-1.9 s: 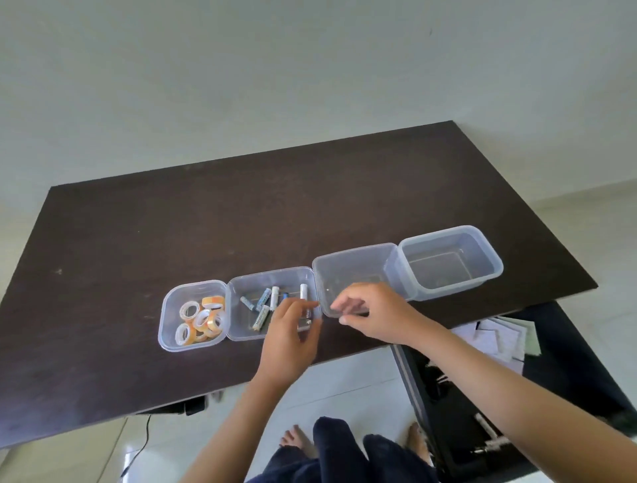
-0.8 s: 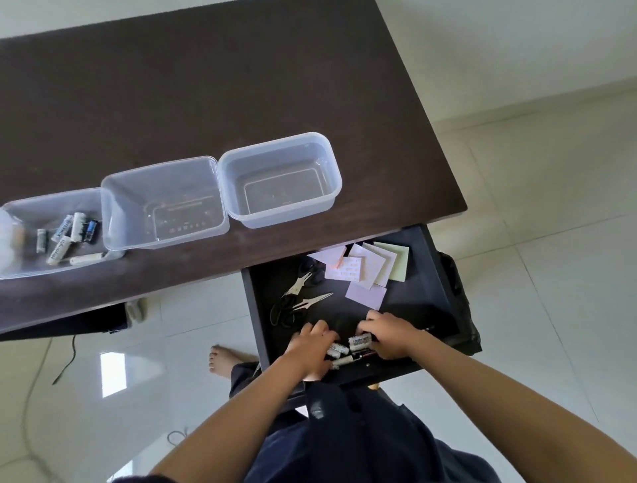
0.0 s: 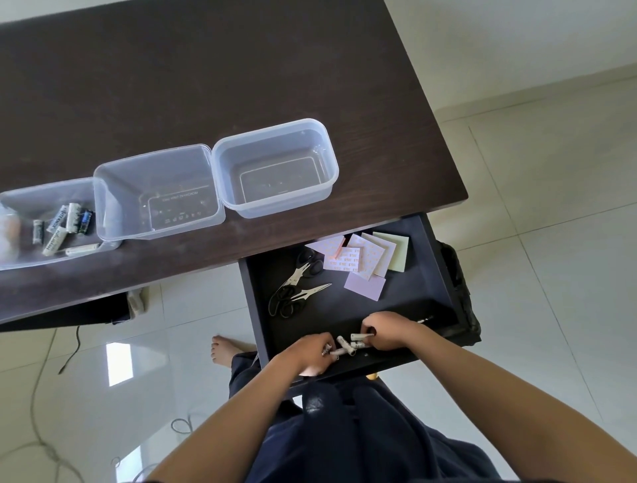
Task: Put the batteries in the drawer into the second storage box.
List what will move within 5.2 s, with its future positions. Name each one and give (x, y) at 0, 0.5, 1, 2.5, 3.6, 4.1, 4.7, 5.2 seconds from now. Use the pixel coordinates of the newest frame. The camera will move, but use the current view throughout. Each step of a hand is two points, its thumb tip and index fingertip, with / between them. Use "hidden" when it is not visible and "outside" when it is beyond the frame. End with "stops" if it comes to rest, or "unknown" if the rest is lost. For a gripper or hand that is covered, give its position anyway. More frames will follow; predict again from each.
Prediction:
first handful of batteries: (348, 344) (350, 346) (344, 343) (64, 227) stops
left hand: (336, 354)/(332, 346) (338, 356)/(338, 353) (324, 342)/(325, 341) (138, 278)/(147, 269) (329, 341)/(329, 338) (325, 344)/(326, 346) (335, 346)/(328, 330) (347, 350)/(355, 336)
right hand: (364, 339)/(363, 337) (363, 347)/(363, 343) (367, 339)/(360, 340) (165, 267)/(165, 262) (392, 315)/(380, 326) (421, 318)/(421, 325) (400, 314)/(393, 308) (370, 339)/(366, 336)

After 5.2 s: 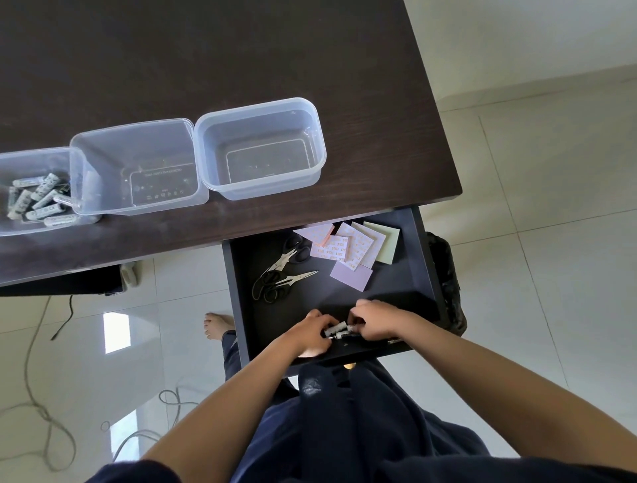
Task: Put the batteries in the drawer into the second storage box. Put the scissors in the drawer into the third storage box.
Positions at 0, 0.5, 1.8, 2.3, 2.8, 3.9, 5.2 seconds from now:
second handful of batteries: (340, 330) (339, 332) (128, 212) (16, 195) outside hidden hidden
black-handled scissors: (285, 283) (285, 283) (285, 283) (285, 283) (285, 283) (299, 295) (288, 307)
bunch of black-handled scissors: (281, 263) (281, 263) (281, 263) (281, 263) (281, 263) (281, 263) (308, 298)
pale sticky note pad with olive-green back: (356, 244) (356, 244) (356, 244) (356, 244) (356, 244) (366, 258) (378, 296)
small pink sticky note pad: (315, 233) (315, 233) (315, 233) (315, 233) (315, 233) (320, 245) (343, 275)
small lilac sticky note pad: (329, 248) (329, 248) (329, 248) (329, 248) (329, 248) (331, 268) (347, 314)
left hand: (328, 338)/(338, 325) (335, 338)/(336, 332) (93, 225)/(103, 226) outside/(12, 182) (62, 238)/(84, 223) (287, 314)/(285, 285) (283, 335)/(276, 289)
right hand: (352, 328)/(349, 325) (345, 335)/(348, 339) (98, 218)/(121, 217) (28, 204)/(31, 191) (87, 231)/(87, 226) (346, 290)/(321, 256) (314, 301)/(308, 286)

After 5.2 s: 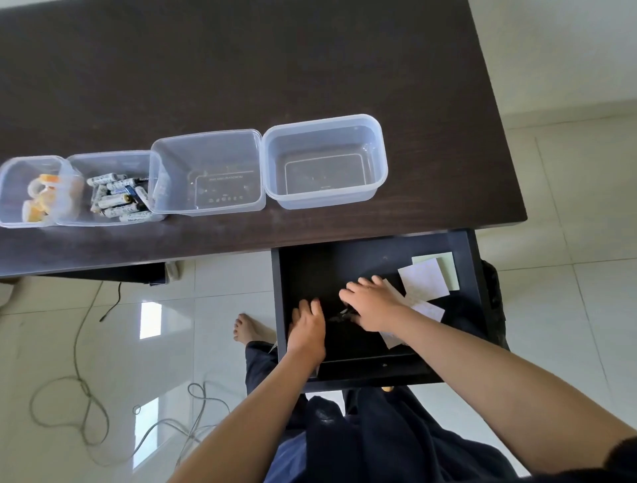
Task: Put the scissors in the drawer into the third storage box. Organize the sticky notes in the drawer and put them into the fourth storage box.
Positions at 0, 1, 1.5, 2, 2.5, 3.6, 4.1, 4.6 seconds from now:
black-handled scissors: (326, 319) (303, 268) (201, 162) (204, 196) stops
bunch of black-handled scissors: (347, 312) (345, 269) (260, 194) (224, 169) (218, 183) stops
pale sticky note pad with olive-green back: (422, 314) (422, 314) (422, 314) hidden hidden (416, 319) (413, 325) (405, 307)
left hand: (319, 346)/(316, 298) (292, 289)/(294, 263) (183, 184)/(189, 179) (177, 205)/(167, 133) (172, 218)/(153, 140) (381, 316)/(375, 286) (383, 317)/(377, 302) (394, 311)/(391, 295)
right hand: (354, 315)/(348, 300) (353, 265)/(342, 256) (270, 185)/(257, 177) (223, 155)/(217, 154) (217, 166)/(208, 166) (431, 320)/(433, 311) (434, 329)/(433, 316) (418, 321)/(417, 319)

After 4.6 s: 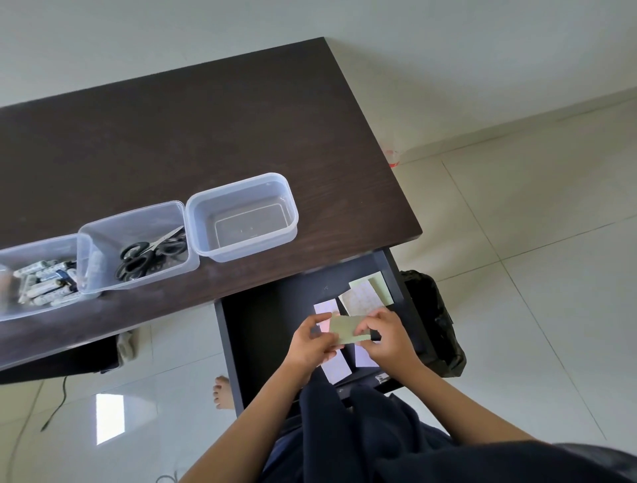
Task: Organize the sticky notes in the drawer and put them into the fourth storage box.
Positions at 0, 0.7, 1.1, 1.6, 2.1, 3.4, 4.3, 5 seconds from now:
pale sticky note pad with olive-green back: (348, 330) (330, 331) (321, 335) (308, 341) (309, 329) (301, 315) (315, 324) (306, 333)
pale sticky note pad with tan back: (361, 300) (361, 300) (358, 302) (350, 312) (339, 292) (321, 311) (318, 320) (307, 329)
light green sticky note pad: (377, 288) (377, 288) (377, 288) (377, 288) (377, 288) (377, 288) (377, 288) (350, 307)
left hand: (336, 335)/(332, 321) (325, 338)/(322, 319) (314, 338)/(314, 317) (300, 347)/(301, 323) (301, 337)/(301, 311) (301, 321)/(301, 291) (303, 326)/(305, 304) (292, 334)/(295, 314)
right hand: (358, 339)/(357, 337) (348, 330)/(339, 317) (359, 312)/(361, 300) (359, 313)/(352, 305) (356, 291)/(347, 285) (330, 304)/(337, 285) (334, 302)/(338, 291) (356, 320)/(361, 293)

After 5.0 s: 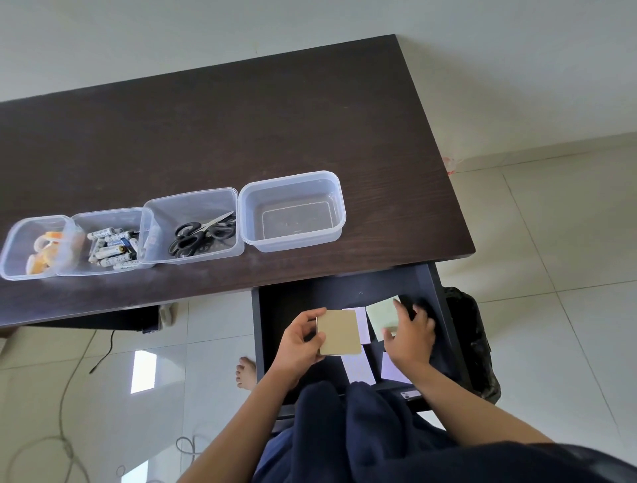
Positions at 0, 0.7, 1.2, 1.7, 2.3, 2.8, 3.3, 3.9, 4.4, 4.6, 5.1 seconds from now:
pale sticky note pad with olive-green back: (336, 336) (330, 341) (337, 333) (333, 325) (344, 323) (345, 325) (332, 334) (331, 340) (326, 332) stops
pale sticky note pad with tan back: (338, 332) (332, 337) (339, 329) (335, 322) (347, 320) (347, 323) (334, 331) (332, 337) (327, 330) stops
light green sticky note pad: (384, 317) (384, 326) (376, 319) (351, 322) (347, 325) (347, 328) (333, 336) (331, 343) (323, 338) stops
small purple sticky note pad: (394, 369) (394, 369) (394, 369) (394, 369) (394, 369) (394, 369) (399, 369) (387, 353) (364, 309) (351, 315) (340, 306)
left hand: (323, 334)/(328, 314) (317, 342)/(322, 320) (326, 333)/(329, 311) (333, 326)/(331, 308) (334, 321)/(328, 308) (334, 324)/(334, 314) (319, 338)/(319, 323) (318, 344)/(318, 329) (312, 336)/(312, 321) stops
right hand: (388, 331)/(397, 304) (386, 333)/(382, 312) (375, 315)/(384, 292) (359, 313)/(371, 307) (355, 315)/(368, 311) (351, 319)/(362, 299) (398, 368)/(392, 352) (394, 355)/(387, 351) (376, 317)/(372, 312) (363, 323)/(360, 320) (357, 309)/(354, 304)

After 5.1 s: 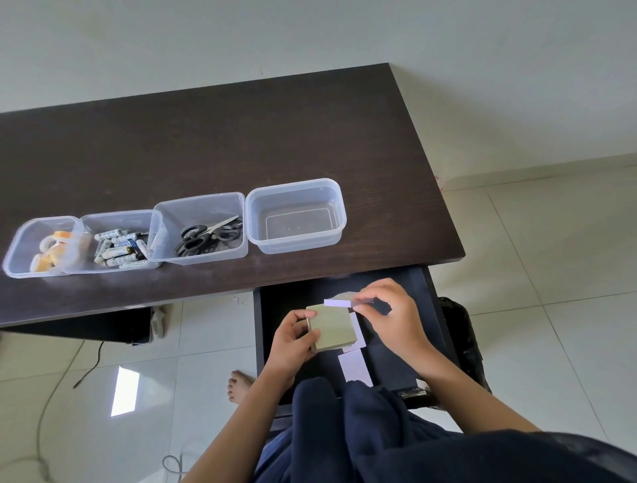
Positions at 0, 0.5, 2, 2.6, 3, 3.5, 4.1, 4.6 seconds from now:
pale sticky note pad with olive-green back: (329, 332) (330, 328) (332, 323) stops
light green sticky note pad: (330, 326) (331, 323) (342, 315) stops
small purple sticky note pad: (342, 301) (337, 320) (327, 316) (323, 314) stops
left hand: (317, 334)/(317, 319) (323, 333)/(319, 315) (324, 320)/(310, 286) (317, 321)/(298, 293) (315, 315)/(318, 303) (315, 310)/(319, 297) (326, 325)/(297, 287) (325, 332)/(309, 288)
right hand: (357, 306)/(354, 300) (345, 319)/(349, 307) (336, 327)/(343, 302) (331, 335)/(344, 296) (337, 348)/(347, 299) (338, 343)/(350, 300) stops

